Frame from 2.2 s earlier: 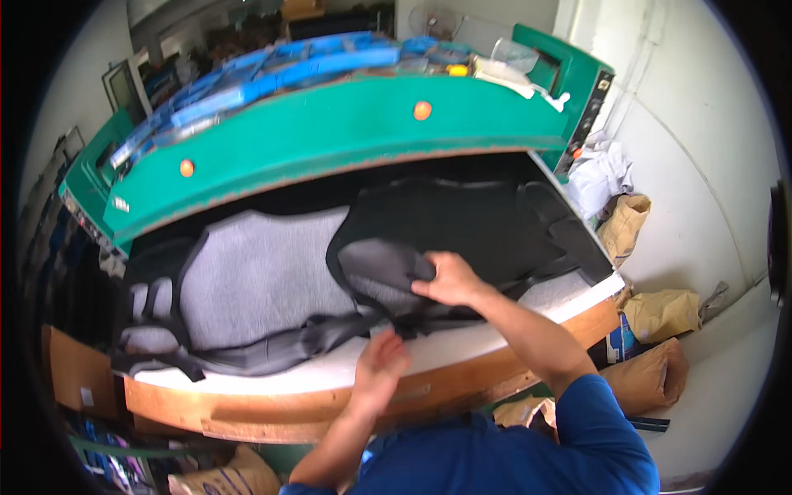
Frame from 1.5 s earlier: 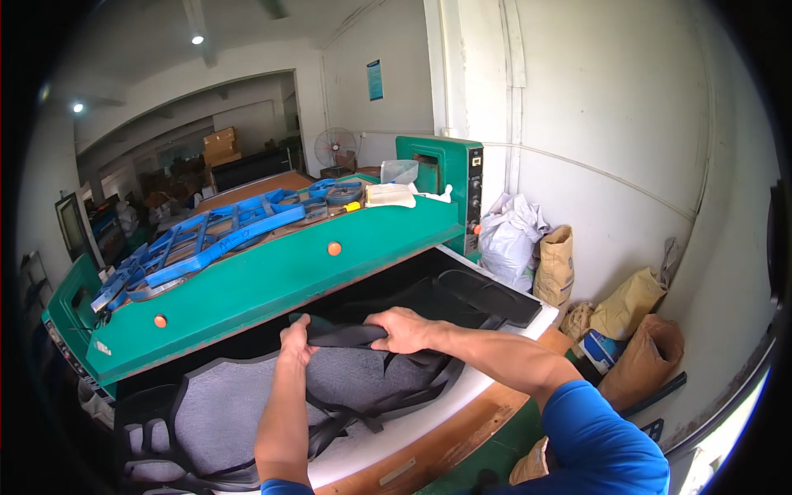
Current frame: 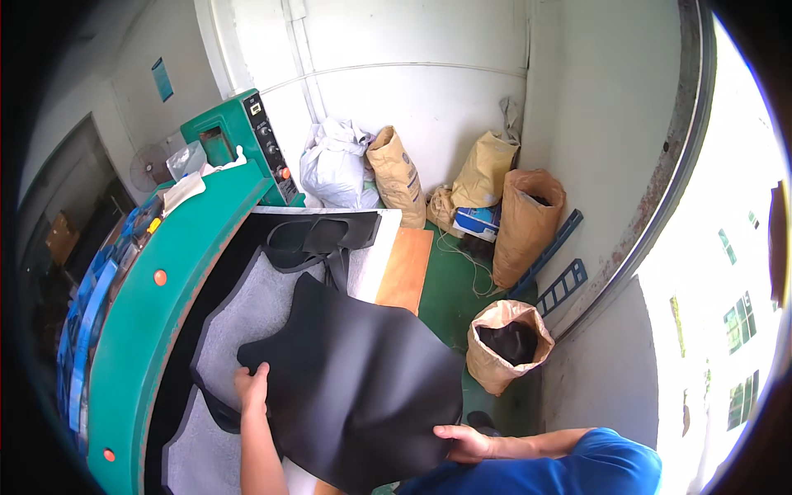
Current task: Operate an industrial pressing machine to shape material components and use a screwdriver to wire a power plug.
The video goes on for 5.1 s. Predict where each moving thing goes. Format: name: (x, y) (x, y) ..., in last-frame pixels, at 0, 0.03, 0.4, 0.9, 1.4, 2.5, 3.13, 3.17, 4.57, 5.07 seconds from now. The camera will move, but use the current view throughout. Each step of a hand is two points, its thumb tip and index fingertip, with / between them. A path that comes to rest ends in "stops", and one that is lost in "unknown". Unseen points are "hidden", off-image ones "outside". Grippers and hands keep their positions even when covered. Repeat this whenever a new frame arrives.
large black cut fabric panels: (359, 384) (359, 384) (354, 384) (356, 392) (361, 384) outside hidden hidden hidden hidden
left hand: (265, 367)/(251, 369) (262, 361)/(248, 365) (263, 350)/(260, 353) (273, 343)/(263, 342) (268, 335)/(261, 335) unknown
right hand: (436, 429)/(419, 430) (435, 431)/(418, 429) (426, 439)/(417, 425) (431, 440)/(425, 424) (428, 434)/(423, 423) outside unknown

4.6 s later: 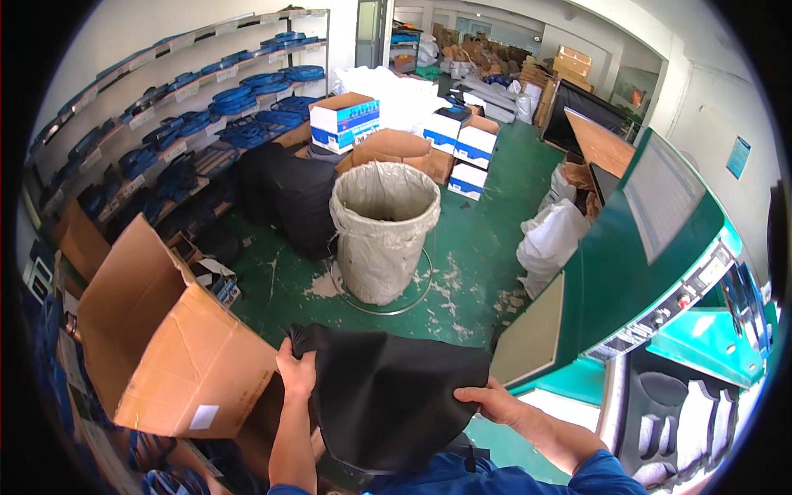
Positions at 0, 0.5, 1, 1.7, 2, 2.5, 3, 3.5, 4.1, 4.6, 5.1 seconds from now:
large black cut fabric panels: (390, 394) (323, 224) (279, 161) (292, 166) (300, 158) (302, 163) (309, 157) hidden hidden hidden hidden
left hand: (311, 346)/(307, 338) (272, 253)/(267, 249) (258, 181)/(256, 183) (270, 182)/(265, 186) (265, 183)/(263, 190) (261, 184)/(257, 194) (277, 255)/(273, 258) (338, 271)/(335, 270) (490, 354)/(488, 351) (607, 467)/(610, 466) (608, 491)/(614, 488)
right hand: (456, 390)/(446, 383) (369, 270)/(369, 277) (312, 179)/(311, 186) (331, 192)/(334, 198) (326, 194)/(331, 203) (316, 199)/(326, 206) (303, 224)/(306, 228) (400, 320)/(401, 324) (452, 414)/(447, 416) (466, 490)/(463, 489) outside

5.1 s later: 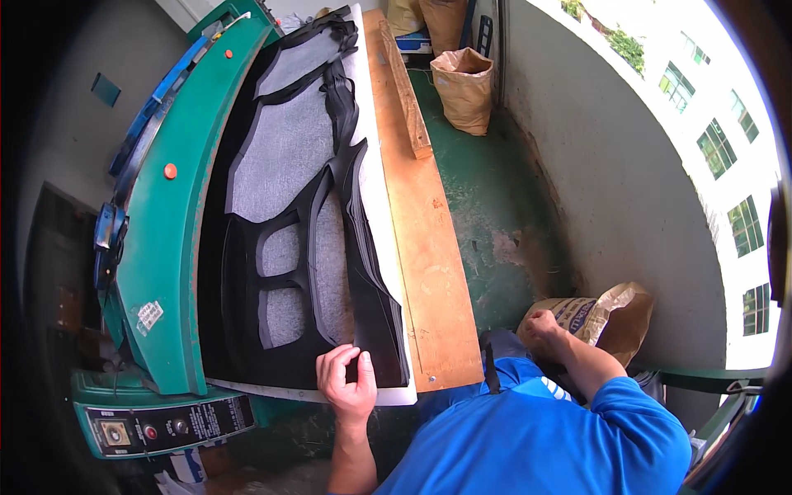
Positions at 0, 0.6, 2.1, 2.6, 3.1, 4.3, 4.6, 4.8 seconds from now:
narrow black fabric cutouts: (238, 285) (238, 285) (232, 291) (234, 291) (234, 301) (186, 314) (198, 385) (394, 455)
left hand: (363, 355)/(355, 351) (345, 350)/(341, 356) (255, 252)/(241, 261) (250, 247)/(239, 262) (247, 260)/(239, 271) (172, 311)/(163, 323) (115, 461)/(120, 478) outside
right hand: (528, 323)/(525, 324) (531, 236)/(529, 237) (237, 233)/(243, 224) (237, 240)/(244, 243) (240, 252)/(242, 236) (235, 203)/(235, 200) (234, 213)/(228, 223) (243, 218)/(236, 236)

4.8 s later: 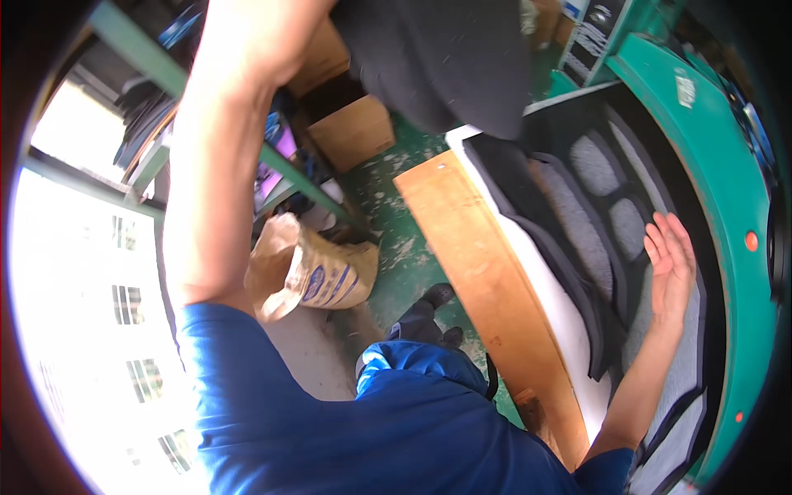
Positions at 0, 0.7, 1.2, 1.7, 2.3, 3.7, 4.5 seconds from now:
narrow black fabric cutouts: (439, 62) (236, 275) (295, 262) hidden hidden hidden hidden
left hand: outside (239, 273)/(236, 273) (297, 269)/(290, 274) (366, 233)/(375, 231) unknown
right hand: (673, 235)/(669, 217) (554, 281)/(556, 265) (441, 325)/(448, 307) (444, 424)/(453, 416) (468, 485)/(474, 480) outside outside

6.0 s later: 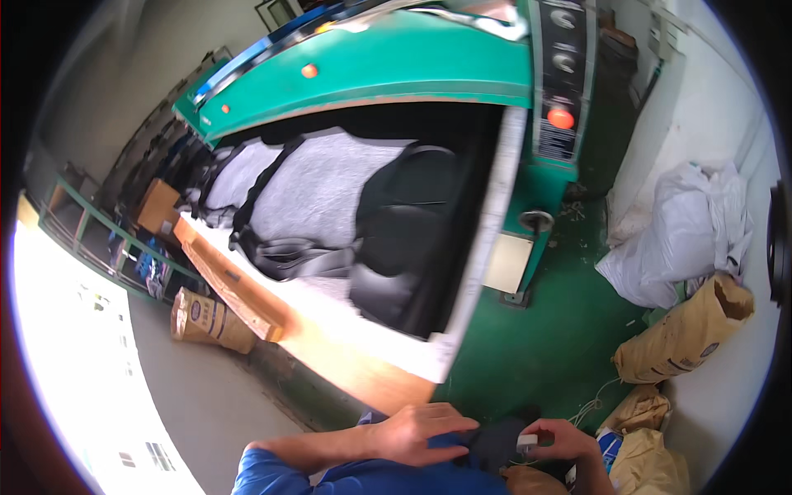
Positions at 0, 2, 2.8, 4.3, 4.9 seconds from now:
white power plug with cord: (527, 442) (250, 182) (269, 177) (276, 182) (266, 181)
yellow-handled screwdriver: hidden (222, 73) (224, 171) stops
left hand: (460, 449)/(477, 423) (249, 191)/(256, 185) (269, 184)/(274, 181) (278, 188)/(282, 188) (261, 177)/(270, 182)
right hand: (529, 455)/(523, 438) (392, 8)/(394, 6) (247, 177)/(245, 168) stops

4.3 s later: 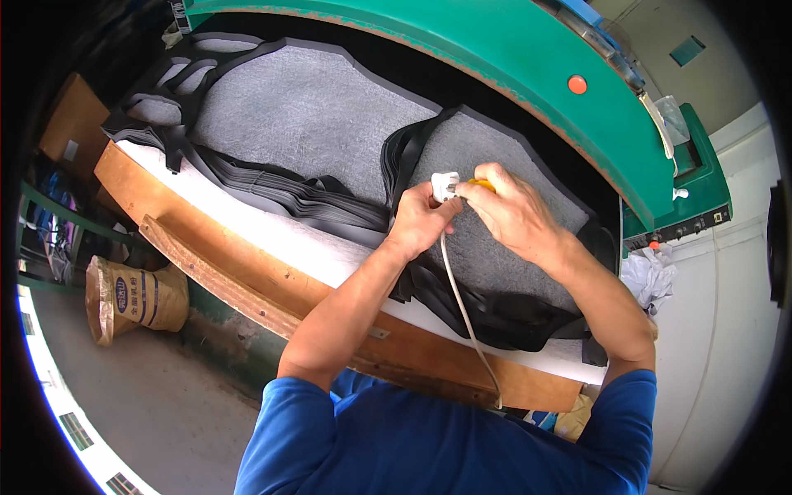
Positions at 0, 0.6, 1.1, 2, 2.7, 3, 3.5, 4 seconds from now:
white power plug with cord: (444, 186) (452, 189) (446, 194) (452, 192) (453, 187) (450, 186) (461, 194) (478, 203)
yellow-handled screwdriver: (480, 184) (464, 181) (450, 178) (457, 179) (491, 193) (487, 199) (485, 201) (494, 231)
left hand: (460, 204)/(456, 201) (438, 175)/(459, 194) (435, 173)/(454, 197) (440, 173)/(462, 194) (438, 178)/(460, 190) (438, 177)/(456, 186) (451, 183)/(459, 190) (443, 187)/(452, 192)
right hand: (473, 205)/(469, 187) (470, 196)/(466, 177) (452, 180)/(439, 164) (453, 182)/(434, 157) (482, 199)/(475, 166) (481, 208)/(476, 178) (466, 199)/(479, 191) (487, 210)/(490, 204)

